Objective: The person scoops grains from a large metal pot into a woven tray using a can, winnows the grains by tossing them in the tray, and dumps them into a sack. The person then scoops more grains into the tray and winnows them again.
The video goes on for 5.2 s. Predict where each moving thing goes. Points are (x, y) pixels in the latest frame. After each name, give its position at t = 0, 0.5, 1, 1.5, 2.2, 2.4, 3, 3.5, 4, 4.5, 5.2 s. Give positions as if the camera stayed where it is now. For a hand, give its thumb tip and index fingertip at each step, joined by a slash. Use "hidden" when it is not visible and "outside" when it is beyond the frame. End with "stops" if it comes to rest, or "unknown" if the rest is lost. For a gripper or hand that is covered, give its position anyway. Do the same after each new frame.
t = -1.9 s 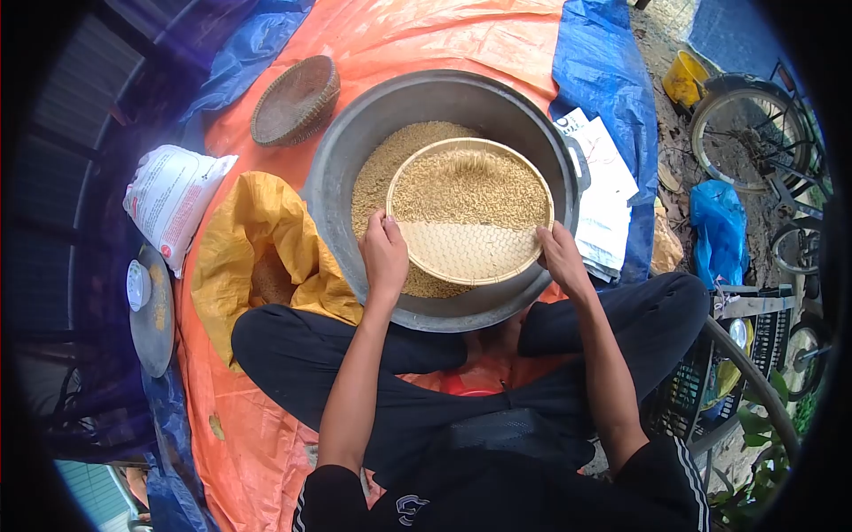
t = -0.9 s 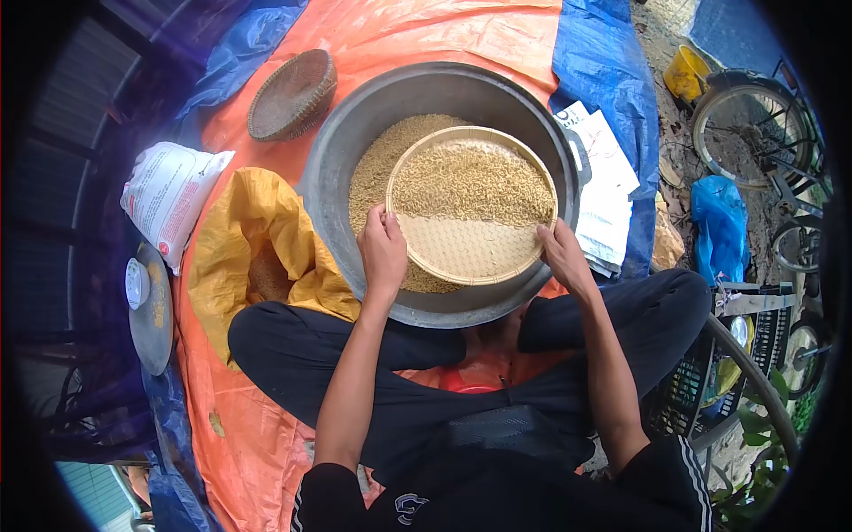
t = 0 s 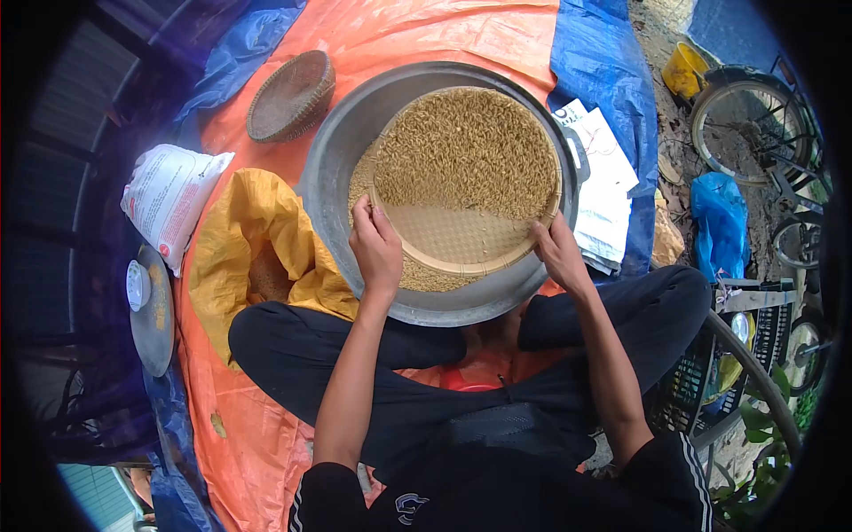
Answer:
round woven bamboo tray: (465, 182) (468, 185) (467, 203) (468, 187) (470, 203) (473, 208) (466, 206) (469, 203) (471, 209) (468, 216) (467, 195)
left hand: (376, 208)/(376, 200) (380, 209)/(378, 198) (386, 211)/(387, 206) (381, 214)/(374, 200) (387, 216)/(383, 203) (393, 218)/(390, 209) (385, 217)/(384, 210) (391, 220)/(387, 210) (388, 216)/(391, 213) (389, 219)/(395, 234) (386, 214)/(389, 225)

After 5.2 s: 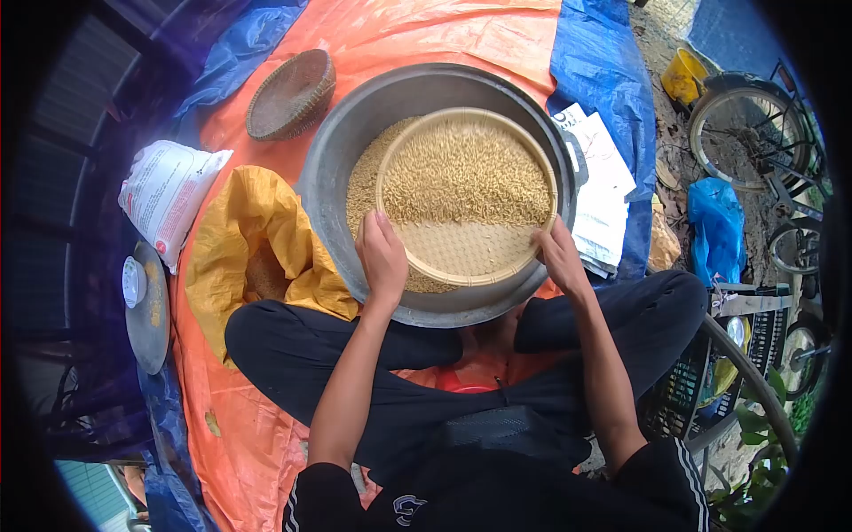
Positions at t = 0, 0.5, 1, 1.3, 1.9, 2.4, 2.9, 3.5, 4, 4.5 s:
round woven bamboo tray: (466, 197) (471, 209) (473, 216) (464, 214) (464, 195) (466, 197) (468, 192) (465, 187) (468, 211) (462, 213)
right hand: (537, 230)/(530, 221) (541, 232)/(534, 232) (537, 229)/(530, 234) (532, 227)/(526, 231) (531, 223)/(524, 214) (539, 226)/(533, 218) (540, 225)/(537, 215) (536, 227)/(536, 214) (535, 237)/(529, 230) (528, 238)/(520, 242)

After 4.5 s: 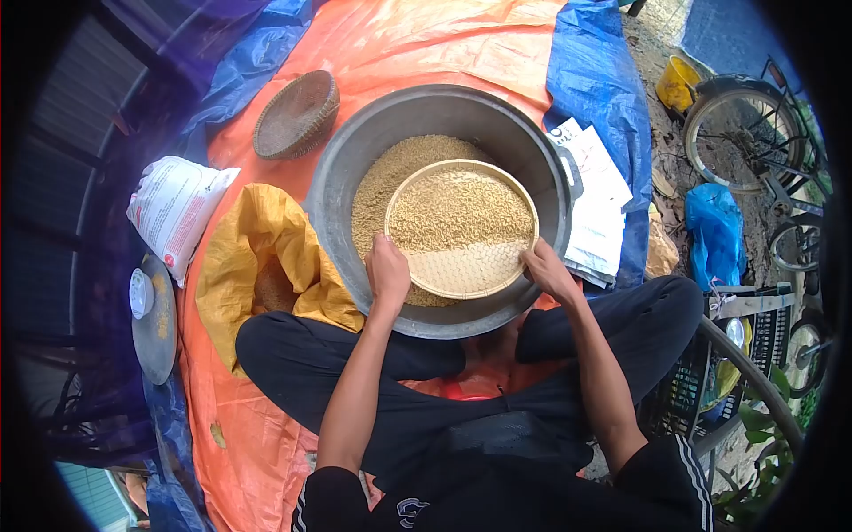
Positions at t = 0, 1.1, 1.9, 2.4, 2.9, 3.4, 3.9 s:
right hand: (525, 251)/(519, 255) (521, 238)/(520, 238) (523, 237)/(517, 237) (518, 239)/(510, 238) (527, 237)/(521, 235) stops

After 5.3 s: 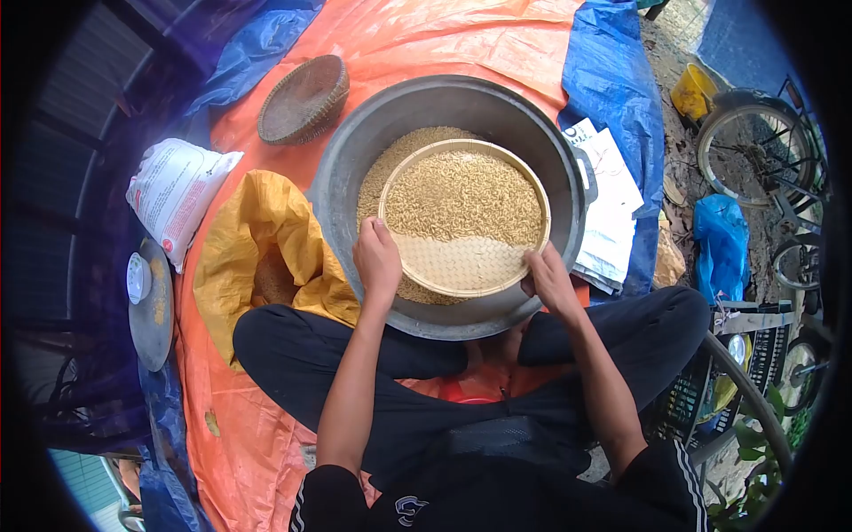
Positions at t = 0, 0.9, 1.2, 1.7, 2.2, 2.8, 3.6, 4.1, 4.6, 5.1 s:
left hand: (379, 218)/(381, 223) (390, 225)/(389, 226) (390, 224)/(392, 225) (391, 230)/(393, 239) (389, 225)/(390, 228) (397, 228)/(398, 231) (396, 226)/(395, 228) (394, 224)/(394, 224) (403, 226)/(403, 228) (395, 223)/(395, 225)
right hand: (533, 250)/(523, 246) (538, 242)/(530, 239) (537, 244)/(530, 237) (536, 238)/(528, 241) (535, 238)/(528, 233) (544, 243)/(535, 238) (544, 239)/(538, 238) (539, 235)/(535, 231) (546, 236)/(542, 232) (542, 243)/(538, 239)

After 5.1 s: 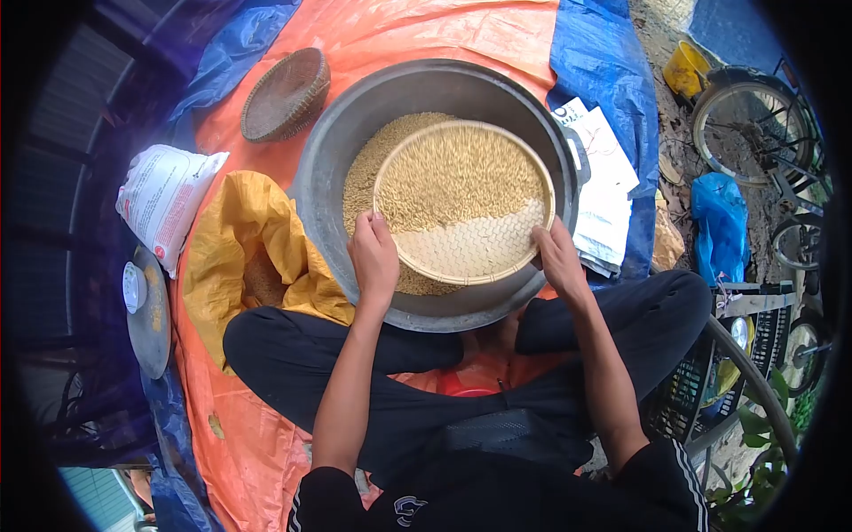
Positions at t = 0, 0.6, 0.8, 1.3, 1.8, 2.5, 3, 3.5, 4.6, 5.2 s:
round woven bamboo tray: (463, 202) (468, 186) (464, 205) (466, 191) (451, 208) (459, 184) (467, 199) (461, 212) (450, 215) (451, 197)
left hand: (378, 215)/(378, 217) (380, 213)/(383, 213) (380, 215)/(382, 215) (379, 212)/(380, 208) (373, 213)/(375, 214) (373, 212)/(372, 210) (386, 212)/(386, 213) (379, 218)/(379, 224) (369, 212)/(369, 219) (364, 215)/(362, 211)
right hand: (534, 228)/(529, 224) (541, 227)/(536, 220) (532, 234)/(526, 229) (540, 228)/(535, 223) (526, 233)/(518, 225) (536, 225)/(531, 218) (543, 222)/(536, 219) (531, 228)/(526, 233) (518, 238)/(511, 241) (521, 232)/(520, 224)

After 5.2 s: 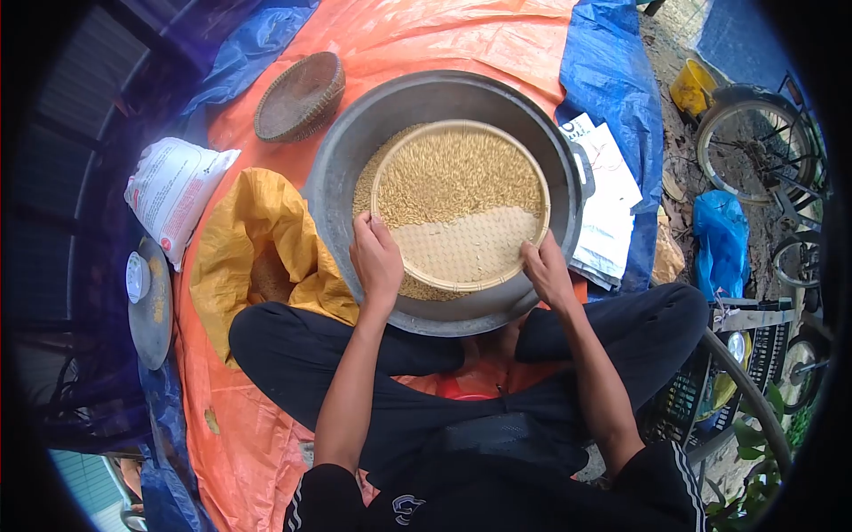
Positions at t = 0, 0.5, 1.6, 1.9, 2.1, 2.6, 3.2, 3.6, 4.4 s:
left hand: (376, 218)/(373, 215) (386, 218)/(386, 216) (391, 223)/(386, 216) (393, 223)/(386, 216) (387, 221)/(382, 214) (389, 224)/(387, 225) (392, 224)/(391, 224) (381, 218)/(382, 221) (384, 219)/(374, 205)

